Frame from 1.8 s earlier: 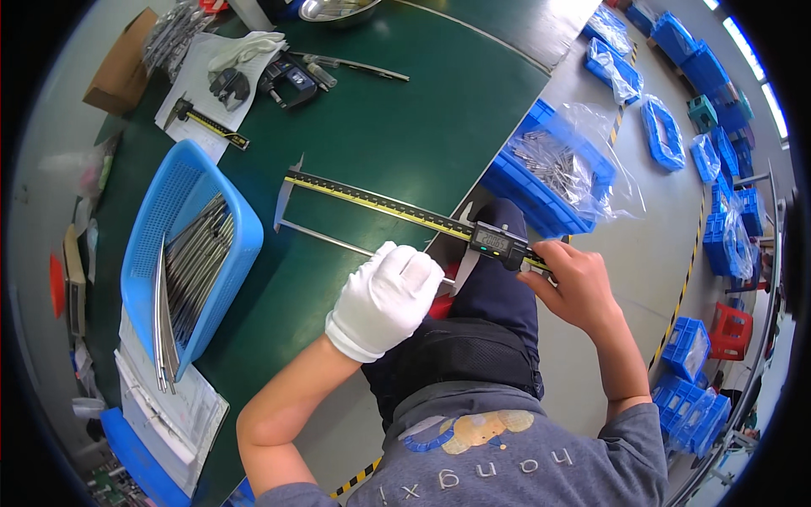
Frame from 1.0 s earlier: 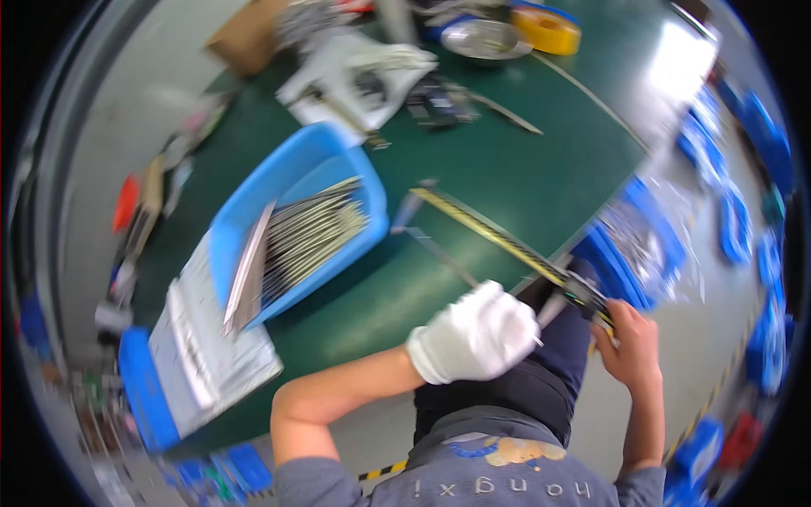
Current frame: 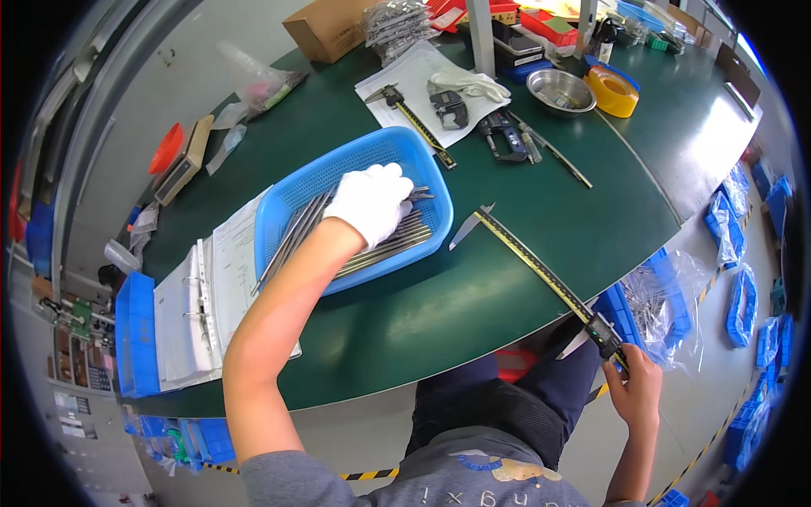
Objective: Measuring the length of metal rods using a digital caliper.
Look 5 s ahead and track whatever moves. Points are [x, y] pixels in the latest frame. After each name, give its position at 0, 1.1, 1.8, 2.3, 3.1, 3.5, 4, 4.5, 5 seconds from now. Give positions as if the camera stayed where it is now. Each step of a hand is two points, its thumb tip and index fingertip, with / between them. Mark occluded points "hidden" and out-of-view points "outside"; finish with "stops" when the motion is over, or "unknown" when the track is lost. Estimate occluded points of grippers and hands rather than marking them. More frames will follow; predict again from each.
large digital caliper: [560, 286] [559, 295] [551, 305] [551, 306] [551, 299] [553, 301] [550, 304] [549, 308] [545, 298]
thin metal rod: [374, 207] [508, 307] stops
left hand: [401, 200]/[397, 195] [530, 354]/[543, 337] [525, 339]/[545, 330] [516, 331]/[541, 325] [528, 342]/[550, 330] [526, 343]/[543, 332] [522, 336]/[543, 328] [522, 334]/[541, 323] [528, 343]/[544, 334]
right hand: [607, 368]/[620, 352] [606, 374]/[620, 359] [593, 376]/[612, 369] [587, 374]/[607, 370] [601, 380]/[615, 364] [602, 383]/[616, 367] [591, 375]/[613, 372] [582, 380]/[608, 373] [593, 375]/[611, 365]

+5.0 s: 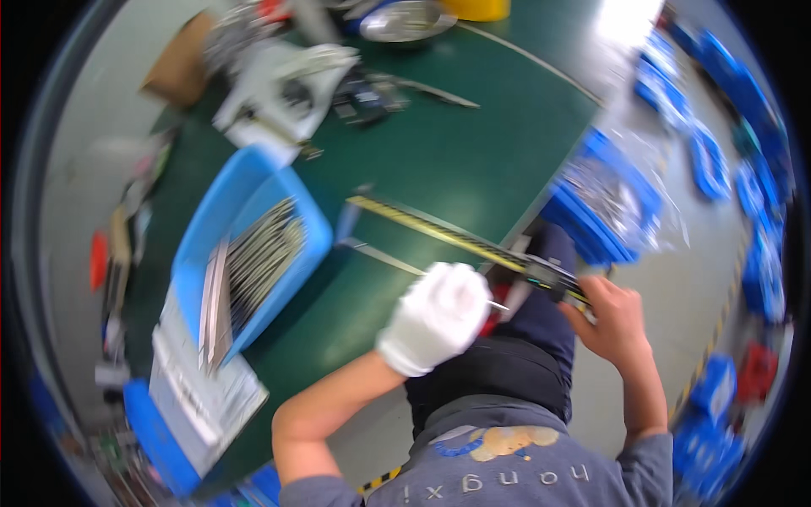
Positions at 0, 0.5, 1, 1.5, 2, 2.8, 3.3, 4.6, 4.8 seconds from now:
large digital caliper: [475, 246] [490, 230] [488, 232] [484, 230] [483, 242] [490, 236] [491, 237] [487, 247] [490, 248]
thin metal rod: [426, 274] [198, 311] hidden hidden hidden hidden hidden hidden hidden
thin metal rod: hidden hidden hidden [266, 223] [238, 202] [427, 281] stops
left hand: [469, 305]/[481, 292] [227, 357]/[229, 356] [204, 283]/[210, 271] [282, 215]/[281, 204] [254, 192]/[255, 184] [469, 306]/[481, 284] [472, 305]/[488, 299] [460, 308]/[474, 298] [456, 307]/[478, 299]
right hand: [562, 309]/[579, 291] [580, 300]/[591, 281] [576, 300]/[591, 282] [569, 297]/[587, 282] [561, 302]/[578, 283] [571, 302]/[586, 284] [572, 303]/[588, 285] [569, 308]/[584, 288] [571, 312]/[585, 291]

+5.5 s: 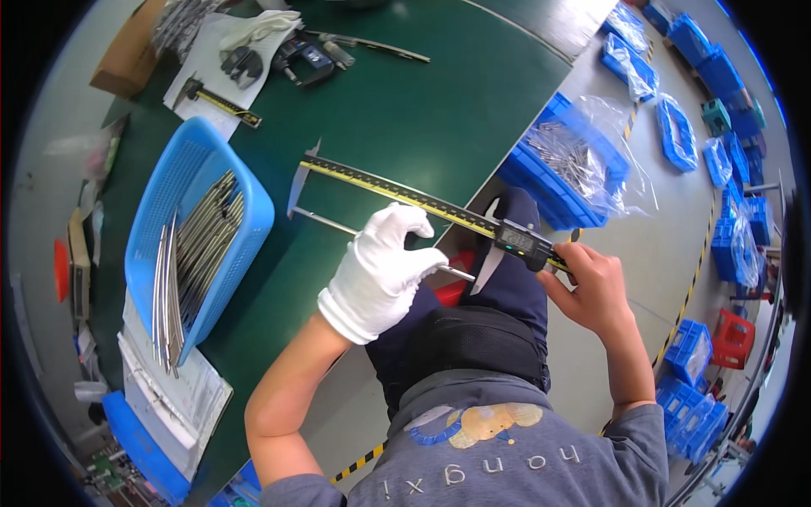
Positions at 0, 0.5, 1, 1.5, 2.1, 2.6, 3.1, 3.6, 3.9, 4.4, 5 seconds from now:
large digital caliper: [446, 212] [444, 219] [439, 211] [453, 199] [450, 194] [447, 192] [444, 197] [449, 194] [450, 196] [449, 198] [444, 211]
thin metal rod: [384, 243] [380, 249] [383, 246] [140, 299] hidden hidden hidden hidden hidden hidden hidden
thin metal rod: hidden hidden hidden hidden hidden [205, 203] [204, 203] [392, 259] [389, 244] [386, 243] [378, 243]
left hand: [428, 271]/[439, 261] [422, 275]/[434, 265] [428, 272]/[441, 262] [161, 340]/[155, 339] [193, 215]/[197, 210] [204, 188]/[212, 182] [214, 179]/[215, 177] [452, 306]/[450, 292] [452, 286]/[447, 277] [444, 284]/[444, 272] [422, 276]/[440, 260]
right hand: [541, 276]/[556, 254] [531, 276]/[561, 270] [536, 272]/[557, 257] [552, 263]/[564, 247] [549, 259]/[564, 245] [542, 256]/[559, 244] [538, 260]/[557, 248] [542, 261]/[561, 249] [545, 262]/[563, 250] [546, 264]/[562, 249] [538, 276]/[554, 253]

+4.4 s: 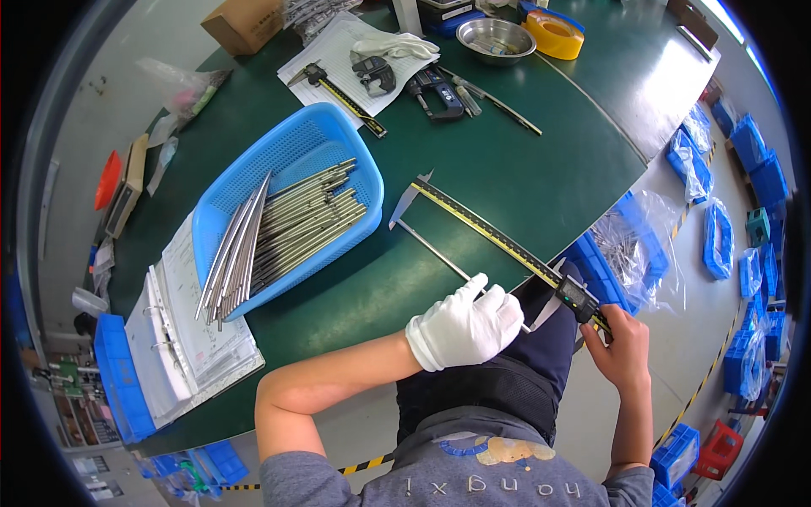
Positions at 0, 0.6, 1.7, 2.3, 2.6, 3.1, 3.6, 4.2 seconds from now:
large digital caliper: [520, 253] [509, 264] [505, 269] [520, 262] [515, 256] [510, 258] [500, 263] [499, 264]
thin metal rod: [464, 275] [458, 273] [462, 291] [247, 220] [232, 243] hidden hidden hidden
thin metal rod: hidden hidden hidden hidden hidden [290, 191] [276, 193] [266, 216]
left hand: [501, 324]/[505, 313] [485, 312]/[505, 302] [481, 332]/[505, 321] [270, 275]/[277, 267] [226, 292]/[228, 292] [301, 178]/[300, 178] [303, 165]/[300, 163] [272, 197]/[280, 192]

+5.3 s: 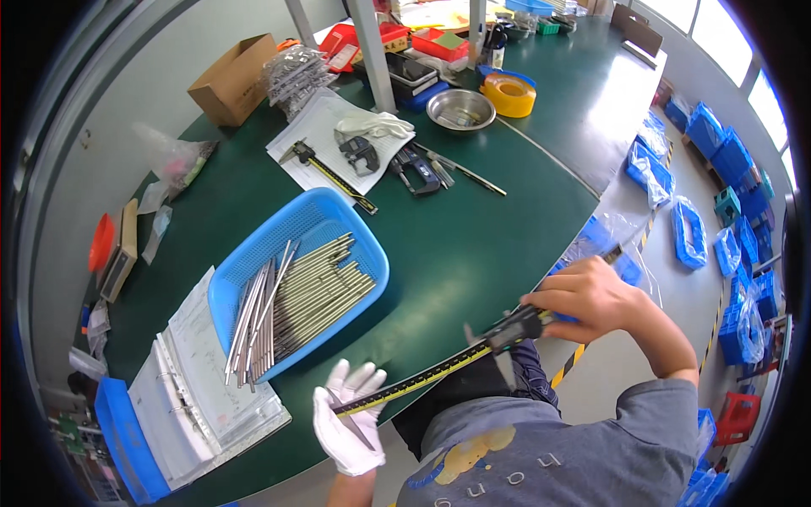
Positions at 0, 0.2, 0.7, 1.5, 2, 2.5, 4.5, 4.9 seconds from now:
large digital caliper: [475, 351] [489, 335] [489, 278] [495, 251] [504, 238] stops
bunch of small clear plastic vials: hidden hidden hidden [456, 118] [456, 118] [450, 116] [442, 119] [454, 102]
left hand: [312, 390]/[344, 362] [352, 387]/[388, 359] [376, 348]/[398, 328] [415, 367]/[394, 347] [411, 367]/[391, 353] [412, 368]/[393, 356] unknown
right hand: [542, 330]/[531, 299] [505, 343]/[489, 314] [473, 325]/[481, 285] [469, 299]/[467, 276] [476, 133]/[476, 129] [472, 132]/[471, 126] [454, 142]/[454, 131] [461, 120]/[466, 115]

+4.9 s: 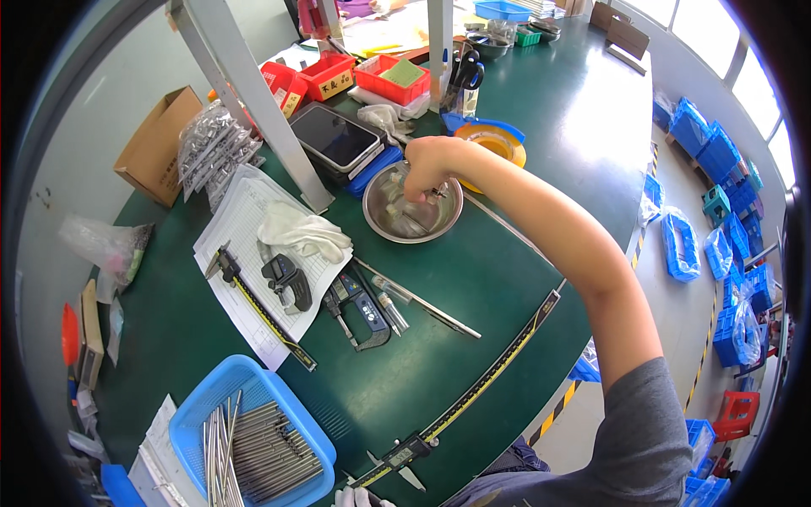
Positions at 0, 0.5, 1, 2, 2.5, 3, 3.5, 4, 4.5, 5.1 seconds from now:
bunch of small clear plastic vials: [412, 184] [407, 182] [416, 170] [422, 170] [417, 171] [419, 177] [418, 176] hidden hidden hidden
bunch of small clear plastic vials: hidden hidden hidden [400, 216] [400, 216] [400, 216] [400, 216] [395, 224] [406, 177] [413, 192]
right hand: [423, 202]/[431, 188] [429, 205]/[427, 190] [423, 196]/[424, 178] [436, 188]/[413, 170] [424, 177]/[423, 164] [415, 173]/[430, 169] [417, 191]/[423, 173] [418, 232]/[411, 210] [420, 187]/[404, 172] [418, 193]/[390, 186]

